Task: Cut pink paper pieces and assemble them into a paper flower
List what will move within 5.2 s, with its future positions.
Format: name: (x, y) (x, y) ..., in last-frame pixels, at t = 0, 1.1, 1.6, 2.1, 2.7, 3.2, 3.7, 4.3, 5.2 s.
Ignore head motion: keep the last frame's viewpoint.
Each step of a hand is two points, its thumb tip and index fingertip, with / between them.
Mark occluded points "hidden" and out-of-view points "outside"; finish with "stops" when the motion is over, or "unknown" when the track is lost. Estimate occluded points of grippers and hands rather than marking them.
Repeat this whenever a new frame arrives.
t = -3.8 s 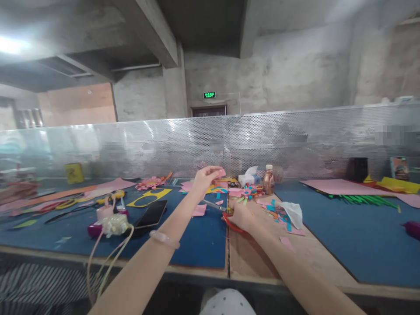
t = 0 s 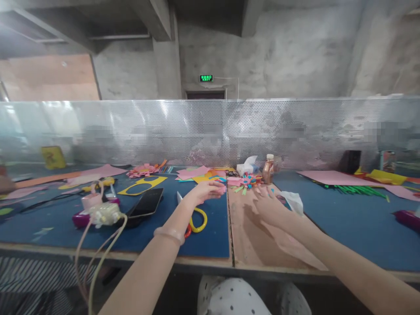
small folded pink paper piece: (220, 186) (233, 191) (231, 190) (228, 185) stops
left hand: (222, 190)/(224, 186) (237, 195)/(234, 189) (232, 188)/(231, 190) (226, 186)/(229, 184) (228, 182)/(230, 183) (232, 188)/(230, 185) (232, 188)/(226, 186) (232, 187)/(231, 187) (233, 192)/(234, 191)
right hand: (250, 204)/(245, 199) (232, 188)/(238, 192) (231, 189)/(237, 192) (234, 188)/(229, 185) (234, 190)/(225, 184) (234, 187)/(229, 183) (234, 185)/(231, 190) (232, 186)/(233, 189) (229, 186)/(228, 184)

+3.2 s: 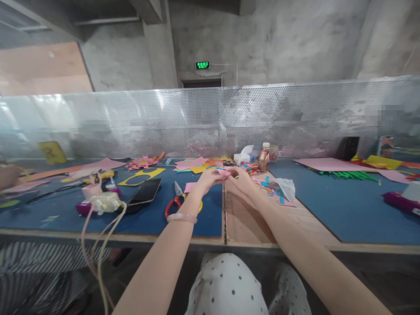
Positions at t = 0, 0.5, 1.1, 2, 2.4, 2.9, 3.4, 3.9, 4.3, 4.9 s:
left hand: (228, 176)/(226, 173) (227, 175)/(222, 174) (228, 175)/(227, 174) (229, 180)/(229, 179) (229, 184)/(231, 183) (228, 176)/(228, 177) (225, 172)/(227, 176) (225, 176)/(228, 173) (224, 175)/(225, 171) (226, 167)/(227, 171)
right hand: (229, 175)/(225, 171) (230, 173)/(227, 177) (228, 173)/(229, 177) (225, 174)/(224, 172) (225, 176)/(225, 178) (227, 177)/(225, 171) (227, 178)/(227, 180) (231, 175)/(232, 175) (232, 175)/(232, 171) (230, 171)/(228, 172)

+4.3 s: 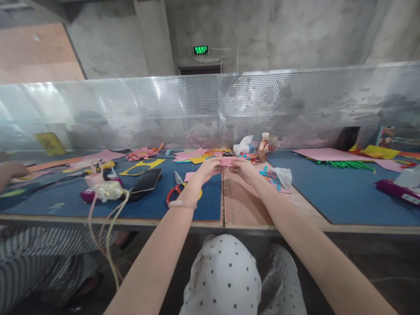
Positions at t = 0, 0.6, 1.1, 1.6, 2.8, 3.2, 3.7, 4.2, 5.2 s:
right hand: (231, 164)/(231, 161) (229, 161)/(227, 162) (228, 161)/(227, 161) (228, 161)/(226, 161) (224, 163)/(228, 169) (225, 165)/(228, 169) (224, 165)/(227, 170) (224, 167)/(230, 173) (228, 166)/(228, 169)

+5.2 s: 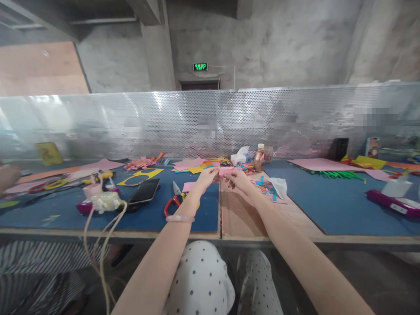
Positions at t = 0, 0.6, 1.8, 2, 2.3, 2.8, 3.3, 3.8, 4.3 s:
right hand: (225, 176)/(225, 179) (224, 176)/(225, 182) (219, 197)/(216, 202) (233, 182)/(231, 182) (225, 189)/(220, 192) (229, 182)/(227, 181) (222, 192)/(221, 194) (225, 192)/(225, 201) unknown

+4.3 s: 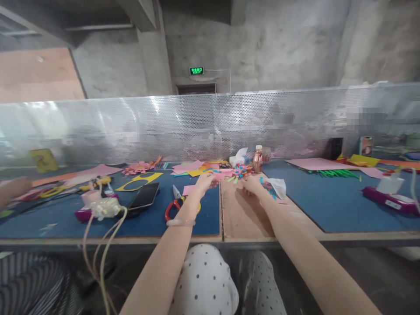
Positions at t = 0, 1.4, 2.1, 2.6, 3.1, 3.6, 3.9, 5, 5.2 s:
left hand: (217, 174)/(218, 176) (225, 179)/(223, 182) (223, 175)/(224, 175) (218, 167)/(220, 171) (223, 174)/(223, 175) (222, 174)/(217, 172) (223, 175)/(221, 174) (226, 177)/(225, 173) (227, 177)/(226, 173)

